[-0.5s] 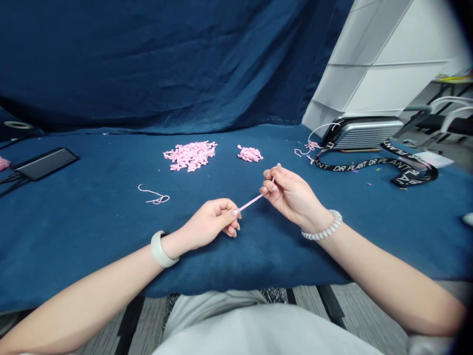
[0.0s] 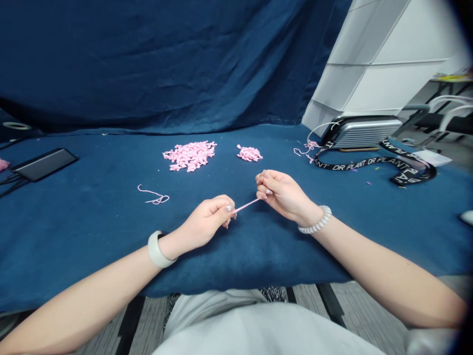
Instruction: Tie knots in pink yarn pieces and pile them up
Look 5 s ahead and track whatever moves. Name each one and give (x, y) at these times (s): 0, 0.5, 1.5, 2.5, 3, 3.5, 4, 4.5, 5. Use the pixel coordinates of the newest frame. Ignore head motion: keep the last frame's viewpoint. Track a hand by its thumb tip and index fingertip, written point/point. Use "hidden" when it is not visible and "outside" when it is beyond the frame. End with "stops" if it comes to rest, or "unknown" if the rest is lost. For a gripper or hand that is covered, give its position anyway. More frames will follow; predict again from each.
pink yarn piece: (248, 205) (249, 211) (238, 212) (237, 216) (237, 218) (235, 220) (235, 218) (236, 221) (239, 212)
left hand: (235, 205)/(232, 221) (237, 212)/(229, 236) (230, 199)/(229, 198) (239, 202)/(237, 209) (242, 204)/(238, 215) (244, 207)/(237, 217) (244, 209)/(236, 221) (246, 210)/(240, 221) (247, 216)/(241, 227)
right hand: (258, 175)/(262, 182) (254, 178)/(258, 185) (245, 186)/(247, 196) (240, 195)/(239, 203) (236, 200)/(234, 206) (241, 194)/(230, 199) (239, 206)/(230, 213) (237, 205)/(241, 213) (238, 198)/(239, 206)

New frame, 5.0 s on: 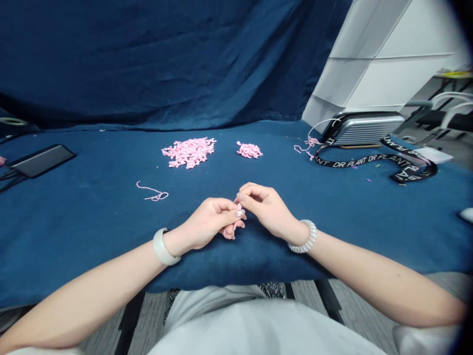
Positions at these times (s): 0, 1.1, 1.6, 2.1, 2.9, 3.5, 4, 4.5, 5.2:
pink yarn piece: (239, 209) (238, 211) (240, 213) (242, 204) (243, 221) (239, 210) (237, 201) (235, 203) (235, 211)
left hand: (246, 213)/(241, 225) (248, 223)/(245, 227) (246, 219)/(239, 228) (240, 212)/(237, 217) (238, 223)/(244, 227) (236, 217)/(245, 219) (240, 212)/(239, 209) (237, 204)/(227, 201) (241, 213)/(235, 214)
right hand: (238, 195)/(238, 203) (236, 210)/(249, 225) (238, 204)/(250, 219) (245, 189)/(261, 205) (235, 200)/(248, 214) (233, 199)/(244, 214) (233, 197)/(242, 211) (237, 193)/(244, 204) (237, 204)/(241, 209)

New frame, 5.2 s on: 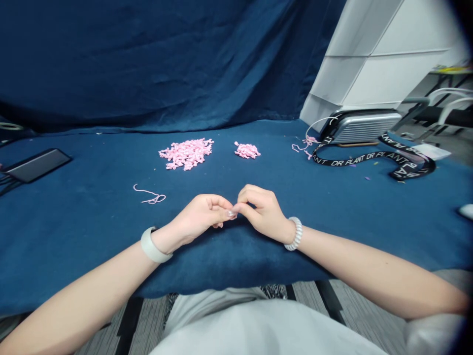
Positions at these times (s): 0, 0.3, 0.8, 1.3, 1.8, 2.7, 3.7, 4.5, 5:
pink yarn piece: (233, 213) (233, 225) (237, 227) (236, 211) (239, 213) (237, 211) (232, 208) (235, 212) (235, 216)
left hand: (238, 214)/(233, 215) (238, 227)/(234, 228) (245, 233)/(239, 234) (239, 217)/(233, 218) (240, 219)/(236, 221) (238, 209)/(233, 214) (233, 205)/(223, 211) (239, 211)/(232, 216) (238, 214)/(232, 219)
right hand: (235, 205)/(239, 211) (233, 218)/(238, 219) (225, 209)/(236, 213) (231, 207)/(238, 220) (235, 205)/(242, 217) (238, 204)/(241, 213) (243, 212)/(237, 211) (241, 214)/(237, 217) (240, 217)/(240, 219)

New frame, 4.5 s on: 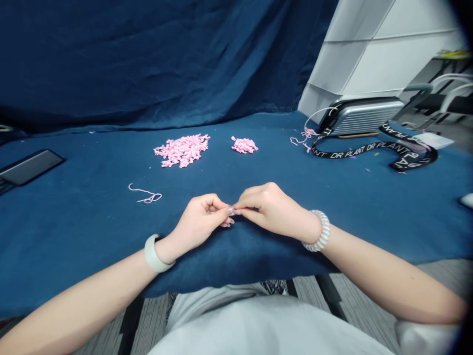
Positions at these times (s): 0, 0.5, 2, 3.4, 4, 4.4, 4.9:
pink yarn piece: (231, 210) (232, 213) (232, 198) stops
left hand: (235, 209)/(228, 214) (235, 212)/(229, 217) (226, 199)/(226, 199) (226, 203)/(224, 207) (228, 200)/(221, 204) (228, 201)/(225, 204) (231, 201)/(228, 201)
right hand: (237, 212)/(234, 215) (237, 215)/(238, 216) (235, 200)/(231, 201) (231, 207)/(229, 206) (235, 207)/(233, 206) (233, 203)/(233, 205) (230, 203)/(231, 206)

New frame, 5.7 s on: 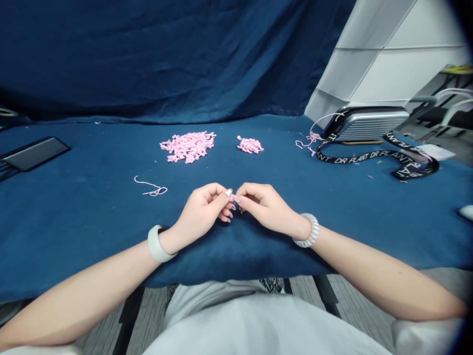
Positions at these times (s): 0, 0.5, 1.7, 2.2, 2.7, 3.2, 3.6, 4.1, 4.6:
pink yarn piece: (232, 198) (232, 199) (257, 147) hidden hidden hidden hidden hidden hidden
pink yarn piece: (154, 188) (154, 188) (154, 188) (154, 188) (158, 191) (198, 187) (221, 189) (232, 169) (229, 157)
left hand: (235, 192)/(230, 202) (232, 192)/(230, 199) (222, 185)/(225, 187) (197, 171)/(196, 170) (155, 191)/(154, 189) (205, 176)/(201, 178) (208, 180)/(216, 173) (201, 165)/(201, 176) (146, 131)/(178, 163)
right hand: (235, 198)/(238, 207) (238, 198)/(238, 208) (260, 146)/(261, 149) (263, 143)/(265, 145) (265, 145)/(268, 139) (220, 170)/(216, 163) (216, 194)/(213, 205) (265, 166)/(263, 180) (304, 140)/(285, 178)

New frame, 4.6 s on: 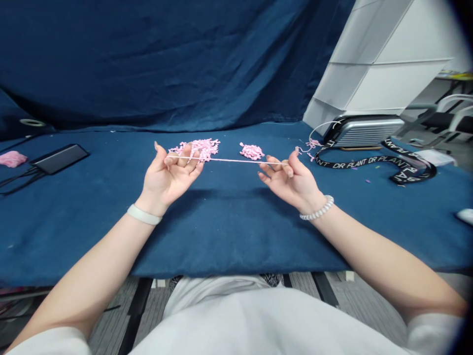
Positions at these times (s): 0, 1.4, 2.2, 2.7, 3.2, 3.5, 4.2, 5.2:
pink yarn piece: (231, 161) (242, 165) (238, 179) (238, 207) (232, 220) (230, 222) (231, 219) (235, 219)
left hand: (162, 140)/(187, 166) (196, 164)/(194, 164) (240, 176)/(238, 178) (249, 193)/(244, 195) (252, 202)/(248, 203) (253, 207)/(249, 205) (252, 204)/(248, 208) (254, 212)/(251, 213)
right hand: (297, 147)/(282, 180) (292, 149)/(290, 140) (250, 173)/(243, 171) (245, 190)/(239, 187) (244, 196)/(237, 194) (242, 198)/(236, 198) (245, 198)/(232, 199) (242, 201)/(242, 209)

